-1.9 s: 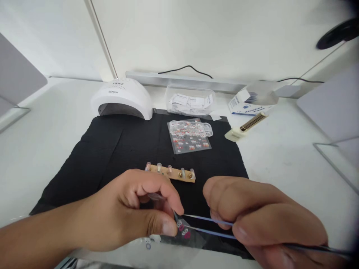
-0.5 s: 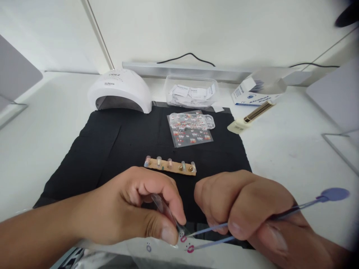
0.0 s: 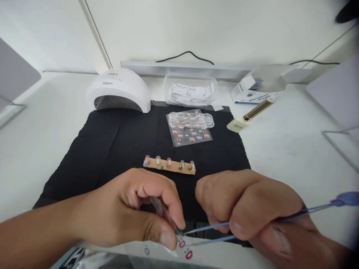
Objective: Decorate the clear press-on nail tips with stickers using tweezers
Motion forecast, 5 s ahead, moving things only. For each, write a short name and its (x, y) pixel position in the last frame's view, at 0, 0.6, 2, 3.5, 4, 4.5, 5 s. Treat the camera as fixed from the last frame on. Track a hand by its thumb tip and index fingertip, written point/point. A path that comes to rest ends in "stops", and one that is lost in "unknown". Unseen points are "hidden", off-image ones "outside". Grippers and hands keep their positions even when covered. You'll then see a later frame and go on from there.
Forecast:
blue tweezers: (269, 222) (256, 214) (249, 211) (271, 236) (273, 230) (269, 233) hidden
nearly empty clear sticker sheet: (162, 243) (161, 247) (161, 249) (161, 245) (159, 250) (157, 252) (157, 253)
small pink nail sticker: (182, 244) (183, 248) (183, 253) (183, 243) (182, 241) (179, 243) (179, 241)
left hand: (184, 251)/(178, 239) (185, 251)/(181, 243) (185, 254)/(184, 246) (182, 255)/(181, 246) (185, 248)/(182, 235) (187, 227)/(180, 231) (186, 224)/(179, 228)
right hand: (262, 230)/(234, 247) (263, 222)/(237, 250) (251, 218)/(240, 243) unknown

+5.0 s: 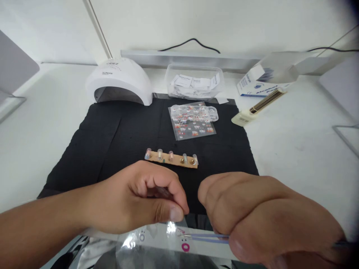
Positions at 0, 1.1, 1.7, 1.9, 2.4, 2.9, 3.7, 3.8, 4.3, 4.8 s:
blue tweezers: hidden hidden (235, 179) (229, 184) (221, 168) (217, 169) stops
nearly empty clear sticker sheet: (159, 243) (144, 156) (126, 123) stops
small pink nail sticker: (183, 232) (188, 216) (169, 158) (167, 159) (159, 151) (162, 158) stops
left hand: (189, 216)/(181, 219) (136, 117)/(137, 117) (112, 101)/(106, 77) (141, 138)/(149, 129) (155, 159)/(155, 154) (157, 157)/(158, 157) stops

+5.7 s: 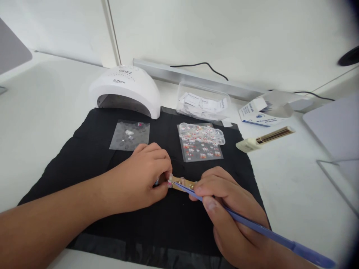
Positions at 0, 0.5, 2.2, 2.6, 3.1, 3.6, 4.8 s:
blue tweezers: (250, 224) (251, 228) (250, 225) (253, 226) (248, 220) (245, 214) (245, 207)
right hand: (204, 198)/(196, 198) (204, 198)/(196, 200) (206, 201)/(196, 199) (206, 201)/(195, 199) (206, 201)/(198, 199) (207, 198)/(198, 200) (214, 189)/(199, 192)

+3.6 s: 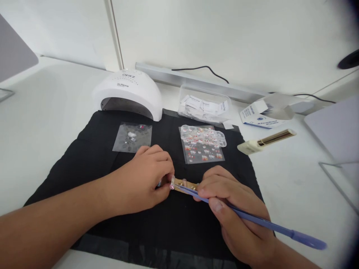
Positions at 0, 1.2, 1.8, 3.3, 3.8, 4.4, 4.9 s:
blue tweezers: (247, 216) (247, 209) (270, 216) (265, 199) (266, 200) (268, 213) (266, 217)
wooden holder strip with nail tips: (177, 185) (176, 185) (180, 186) (188, 188) stops
left hand: (166, 181)/(167, 185) (166, 181)/(167, 185) (165, 182)/(167, 185) (180, 188)/(191, 176) (179, 181)/(193, 175) (181, 182)/(193, 178) (181, 182)/(191, 178)
right hand: (209, 200)/(200, 201) (216, 191)/(202, 194) (235, 191)/(221, 195) (239, 185)/(228, 194) (235, 188)/(225, 197) (232, 197)/(221, 200) (231, 201)/(220, 203)

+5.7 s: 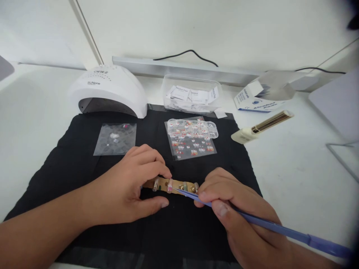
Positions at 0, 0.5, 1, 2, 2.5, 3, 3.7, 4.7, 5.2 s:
blue tweezers: (259, 222) (257, 222) (256, 222) (257, 224) (257, 223) (258, 223) (264, 216) (272, 187) (274, 187)
left hand: (163, 193)/(170, 182) (165, 187)/(171, 184) (166, 187)/(170, 185) (166, 189)/(171, 184) (163, 188)/(172, 184) (158, 192)/(168, 196) (157, 188)/(169, 196) (160, 182)/(172, 193) (161, 183)/(177, 195)
right hand: (215, 201)/(201, 205) (210, 204)/(200, 206) (213, 198)/(199, 205) (212, 200)/(197, 205) (216, 198)/(200, 206) (215, 199)/(199, 205) (225, 197)/(211, 196) (232, 166)/(224, 170) (232, 166)/(226, 169)

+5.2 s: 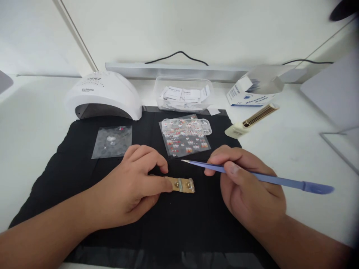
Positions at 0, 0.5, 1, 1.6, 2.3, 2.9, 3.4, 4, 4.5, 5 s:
blue tweezers: (257, 176) (259, 175) (259, 176) (256, 172) (252, 171) (253, 173) (255, 171) (274, 184) hidden hidden
nearly empty clear sticker sheet: (113, 142) (113, 142) (113, 142) (113, 142) (113, 142) (117, 137) (114, 135) (93, 118) (145, 181) (166, 208)
left hand: (157, 181)/(172, 192) (149, 174)/(163, 186) (154, 181)/(170, 191) (155, 182)/(171, 191) (123, 139)/(126, 128) (132, 143)/(117, 119) (128, 143)/(112, 109) (100, 122)/(48, 69) (144, 186)/(134, 143) (165, 221)/(174, 204)
right hand: (221, 160)/(214, 163) (222, 159)/(215, 162) (221, 160)/(214, 163) (220, 157)/(212, 164) (222, 158)/(216, 161) (222, 157)/(216, 160) (220, 156)/(215, 158) (233, 161)/(225, 167) unknown

